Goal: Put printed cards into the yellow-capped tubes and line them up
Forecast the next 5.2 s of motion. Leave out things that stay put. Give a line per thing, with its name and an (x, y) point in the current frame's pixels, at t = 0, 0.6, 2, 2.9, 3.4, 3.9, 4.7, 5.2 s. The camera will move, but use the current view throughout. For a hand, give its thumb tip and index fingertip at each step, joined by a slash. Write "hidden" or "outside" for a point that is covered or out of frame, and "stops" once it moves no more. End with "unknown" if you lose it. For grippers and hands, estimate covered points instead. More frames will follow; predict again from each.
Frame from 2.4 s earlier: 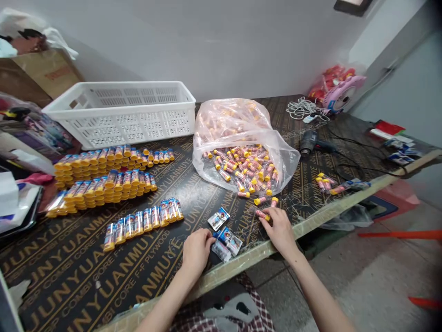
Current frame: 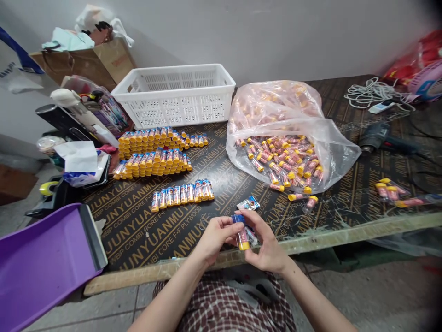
yellow-capped pink tube: (242, 237) (244, 239) (200, 191) stops
blue printed card sleeve: (240, 227) (240, 227) (199, 188) stops
yellow-capped pink tube: (277, 187) (277, 187) (278, 193) (258, 210) (255, 211) (251, 211) (229, 219) (236, 230)
blue printed card sleeve: hidden hidden (247, 236) (245, 236) (231, 221) (214, 204) (216, 207) (234, 220)
right hand: (248, 247)/(241, 212) (247, 247)/(244, 212) (279, 196)/(278, 192) (264, 218)/(266, 209) unknown

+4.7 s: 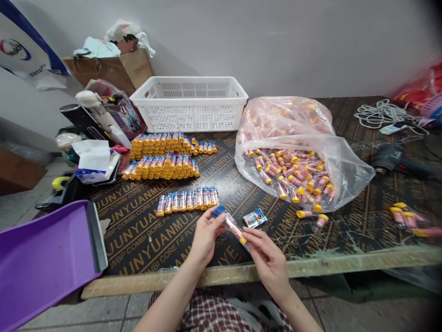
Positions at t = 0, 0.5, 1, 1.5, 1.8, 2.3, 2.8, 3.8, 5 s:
yellow-capped pink tube: (236, 231) (244, 244) (245, 246) (211, 216) (195, 197) (199, 199) stops
blue printed card sleeve: (224, 218) (242, 234) (243, 234) (211, 208) (194, 193) (199, 196) stops
yellow-capped pink tube: (305, 214) (305, 214) (305, 214) (305, 214) (305, 214) (302, 214) (282, 220) (252, 229) (240, 237)
blue printed card sleeve: hidden hidden hidden hidden (252, 245) (253, 248) (255, 250) (228, 219) (228, 224)
left hand: (227, 214)/(223, 208) (246, 232)/(246, 238) (248, 232)/(247, 236) (218, 207)/(210, 207) (196, 191)/(188, 190) (247, 241)/(243, 240) (242, 238)/(241, 242) (222, 211)/(222, 217) (236, 226)/(228, 214)
right hand: (250, 246)/(241, 236) (249, 254)/(243, 220) (251, 256)/(246, 220) (250, 242)/(259, 208) (259, 235)/(263, 212) (304, 218)/(297, 213) (283, 215)/(280, 206) (258, 244)/(255, 230) (252, 248)/(244, 234)

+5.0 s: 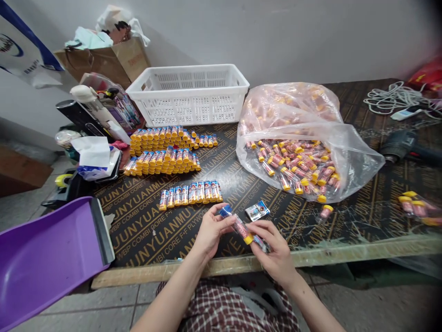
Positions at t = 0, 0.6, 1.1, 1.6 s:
yellow-capped pink tube: (242, 230) (248, 246) (248, 241) (218, 219)
blue printed card sleeve: (230, 217) (245, 235) (245, 230) (215, 210)
left hand: (239, 218)/(230, 207) (252, 231)/(251, 235) (248, 229)/(249, 230) (221, 206)/(219, 211)
right hand: (254, 240)/(246, 227) (255, 257)/(243, 221) (254, 253)/(244, 216) (238, 235)/(243, 203)

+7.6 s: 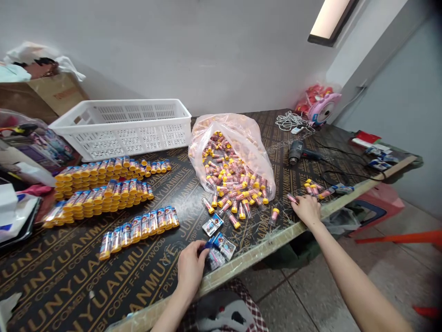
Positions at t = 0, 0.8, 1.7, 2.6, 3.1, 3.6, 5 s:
yellow-capped pink tube: (292, 199) (307, 199) stops
blue printed card sleeve: (214, 255) (216, 258) (199, 245) (201, 252) (211, 256) (210, 255) (203, 254)
blue printed card sleeve: hidden hidden hidden (258, 223) (256, 223) (237, 238) (222, 243)
left hand: (206, 249)/(209, 250) (209, 251)/(206, 255) (197, 239)/(195, 242) (201, 244)/(199, 248) (205, 249)/(207, 247) (203, 249)/(203, 241) (202, 253)/(200, 243)
right hand: (292, 200)/(293, 199) (303, 200)/(311, 185) unknown

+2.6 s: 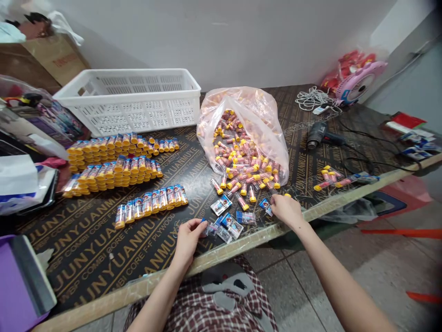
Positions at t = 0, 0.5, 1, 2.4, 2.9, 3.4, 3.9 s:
blue printed card sleeve: (209, 229) (218, 233) (217, 232) (210, 231) (212, 233) (214, 228) (188, 224)
blue printed card sleeve: (267, 207) (265, 206) (245, 219) (229, 222) (228, 227) hidden hidden
left hand: (209, 222)/(207, 225) (213, 227)/(215, 225) (211, 226)/(211, 220) (210, 230)/(208, 221) (207, 226)/(205, 228) (209, 225)/(205, 226) (189, 221)/(184, 219)
right hand: (270, 206)/(270, 207) (268, 209)/(266, 210) (252, 215)/(252, 218) (233, 231)/(239, 224) (228, 235)/(231, 223) (219, 230)/(223, 220) (228, 207)/(229, 209)

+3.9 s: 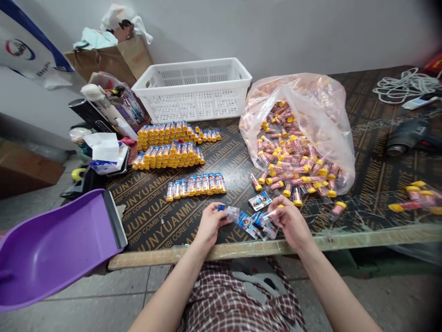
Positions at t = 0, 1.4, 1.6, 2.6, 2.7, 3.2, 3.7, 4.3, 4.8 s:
yellow-capped pink tube: (274, 213) (240, 222) (243, 227) (250, 238) (251, 238) (221, 214) (183, 185) stops
blue printed card sleeve: (229, 212) (231, 207) (239, 217) (247, 226) (247, 226) (220, 205) (183, 181) (186, 184) (186, 184)
left hand: (230, 209)/(224, 207) (235, 208)/(231, 202) (246, 219)/(245, 218) (254, 226)/(254, 228) (253, 225)/(254, 228) (225, 204)/(219, 208) (197, 179)/(191, 183) (239, 220)/(234, 221) (238, 218)/(236, 219)
right hand: (274, 205)/(273, 207) (253, 232)/(244, 218) (252, 234)/(251, 209) (256, 249)/(255, 209) (256, 250)/(254, 209) (248, 238)/(257, 200) (287, 213)/(287, 198) (276, 203)/(272, 199) (255, 215)/(252, 205)

